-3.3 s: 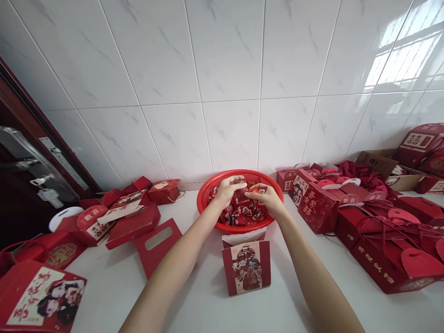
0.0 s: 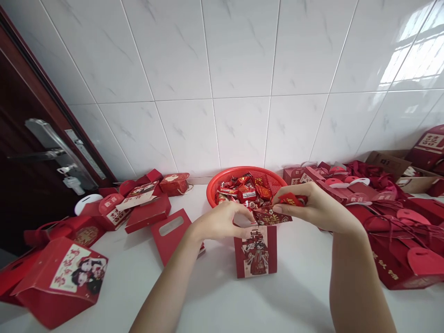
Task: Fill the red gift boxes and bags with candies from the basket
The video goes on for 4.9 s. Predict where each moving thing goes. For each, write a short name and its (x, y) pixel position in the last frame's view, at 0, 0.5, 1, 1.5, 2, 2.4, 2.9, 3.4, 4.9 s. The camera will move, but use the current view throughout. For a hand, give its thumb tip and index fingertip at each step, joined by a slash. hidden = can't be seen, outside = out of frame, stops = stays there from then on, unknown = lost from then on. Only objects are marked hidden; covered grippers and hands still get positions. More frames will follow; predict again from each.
red gift bag with couple illustration: (255, 250) (257, 251) (258, 252) (257, 251) (257, 251) (257, 251) (258, 247) (253, 223) (259, 224)
handful of red and gold wrapped candies: (277, 209) (278, 207) (275, 212) (269, 206) (279, 192) (262, 225) hidden hidden hidden
left hand: (255, 233)/(260, 227) (258, 223)/(259, 228) (260, 248)/(261, 223) (258, 248)/(261, 222) (259, 248)/(260, 222) (259, 247)/(261, 222) (255, 241)/(261, 219) (238, 196)/(245, 187) (243, 190)/(246, 181)
right hand: (272, 207)/(276, 213) (273, 204)/(279, 212) (272, 208)/(276, 216) (255, 211)/(262, 217) (263, 183)/(273, 204) (252, 210)/(253, 220) (266, 198)/(265, 201) (256, 194)/(256, 198) (267, 187)/(268, 197)

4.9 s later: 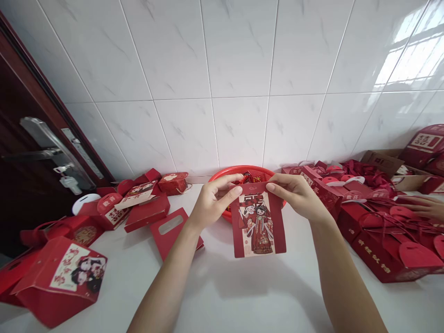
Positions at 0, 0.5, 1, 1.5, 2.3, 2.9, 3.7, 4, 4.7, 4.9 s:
red gift bag with couple illustration: (258, 220) (256, 218) (342, 198) (353, 236) stops
red gift bag with handle slot: hidden hidden hidden hidden hidden hidden (220, 231) (242, 233) (237, 245) (241, 246)
flat folded red gift bag with handle slot: (172, 234) (172, 234) (172, 234) (172, 234) (172, 234) (172, 234) (150, 224) stops
left hand: (242, 188)/(245, 179) (244, 189)/(245, 196) (238, 186)/(239, 187) (241, 191)/(243, 193) (203, 187)/(203, 187) (194, 251)/(205, 246) (229, 214)/(218, 223) (235, 234)/(219, 228) (231, 256)/(230, 235) (233, 243)/(230, 223)
right hand: (266, 185)/(267, 194) (267, 189)/(266, 196) (376, 177)/(378, 181) (375, 225)/(371, 231) (365, 219)/(373, 211) (238, 221)/(235, 228) (236, 226)/(256, 238) (246, 211)/(262, 224) (236, 231)/(255, 239) (238, 224)/(256, 233)

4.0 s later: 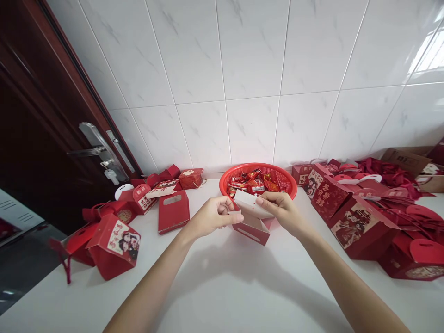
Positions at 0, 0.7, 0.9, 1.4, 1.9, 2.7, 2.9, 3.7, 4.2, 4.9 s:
red gift bag with handle slot: (251, 220) (247, 230) (250, 231) (257, 242) stops
handful of red and white wrapped candies: hidden hidden hidden hidden hidden hidden hidden (258, 180) (261, 176) (277, 176)
left hand: (245, 218)/(231, 214) (241, 237)/(240, 220) (243, 226)/(241, 211) (251, 219)/(254, 214) (252, 207)/(252, 213) (258, 210)/(266, 211) (259, 208)/(263, 209) (258, 183)/(261, 177) (263, 179)/(262, 176) (258, 194)/(263, 191)
right hand: (255, 198)/(269, 212) (246, 215)/(262, 224) (247, 209)/(263, 219) (268, 191)/(274, 208) (270, 166)/(272, 175) (268, 171)/(271, 179) (269, 171)/(272, 179) (257, 182)/(261, 184) (259, 178)/(258, 180) (273, 172)/(279, 173)

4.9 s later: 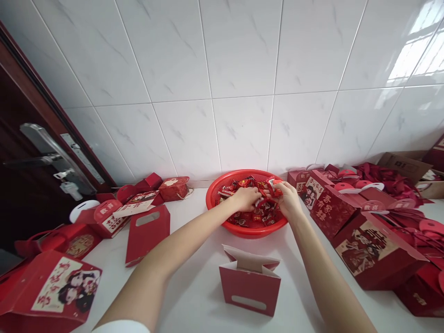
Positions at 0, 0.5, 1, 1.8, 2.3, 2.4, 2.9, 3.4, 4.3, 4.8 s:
left hand: (252, 208)/(258, 203) (243, 202)/(257, 193) (268, 224)/(271, 227) (257, 191)/(262, 183) (255, 184)/(261, 187) (255, 187)/(261, 190) (269, 209)/(269, 207) (258, 201)/(255, 204) (273, 180)/(270, 179) (264, 180)/(264, 181)
right hand: (269, 184)/(276, 185) (273, 186)/(275, 182) (275, 185)/(277, 182) (276, 183)/(278, 181) (277, 183)/(277, 181) (276, 182)/(278, 181) (279, 183)/(281, 181) (280, 182)/(281, 180) (274, 178)/(278, 180) (267, 180)/(273, 182)

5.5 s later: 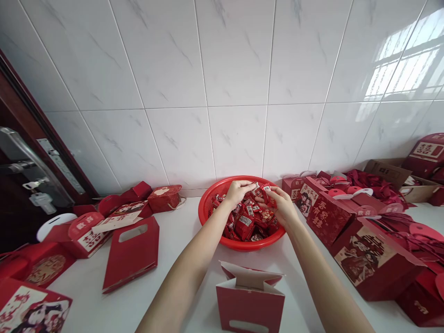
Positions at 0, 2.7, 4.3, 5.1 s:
left hand: (259, 185)/(257, 189) (253, 203)/(250, 200) (255, 205)/(253, 202) (238, 204)/(240, 204)

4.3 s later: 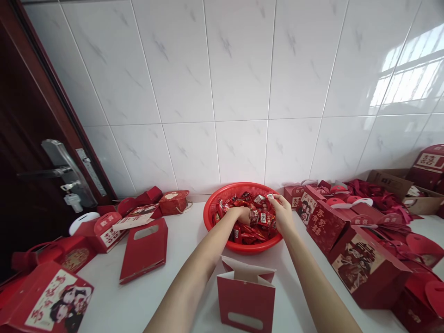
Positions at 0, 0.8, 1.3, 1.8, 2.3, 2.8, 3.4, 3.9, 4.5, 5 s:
red gift bag with handle slot: (246, 298) (246, 298) (246, 298) (246, 298) (246, 298) (246, 298) (246, 298) (248, 290) (244, 269) (244, 270)
handful of red and white wrapped candies: (266, 202) (263, 199) (267, 198) (267, 198) (260, 196) (252, 196) (254, 198) (272, 199) (243, 225) (243, 236)
left hand: (257, 210)/(255, 208) (240, 209)/(242, 209) (253, 215)/(254, 213) (254, 202)/(253, 198) (241, 195)/(241, 196) (241, 205)/(238, 205) (242, 210)/(239, 206) (241, 260)/(248, 265) (238, 255)/(241, 244) (237, 255)/(245, 244)
right hand: (266, 194)/(269, 196) (267, 194)/(269, 196) (271, 192)/(273, 194) (270, 192)/(272, 195) (265, 192)/(269, 195) (257, 192)/(260, 191) (257, 196)/(259, 192) (275, 198)/(277, 191) (247, 223)/(241, 219) (252, 234)/(243, 238)

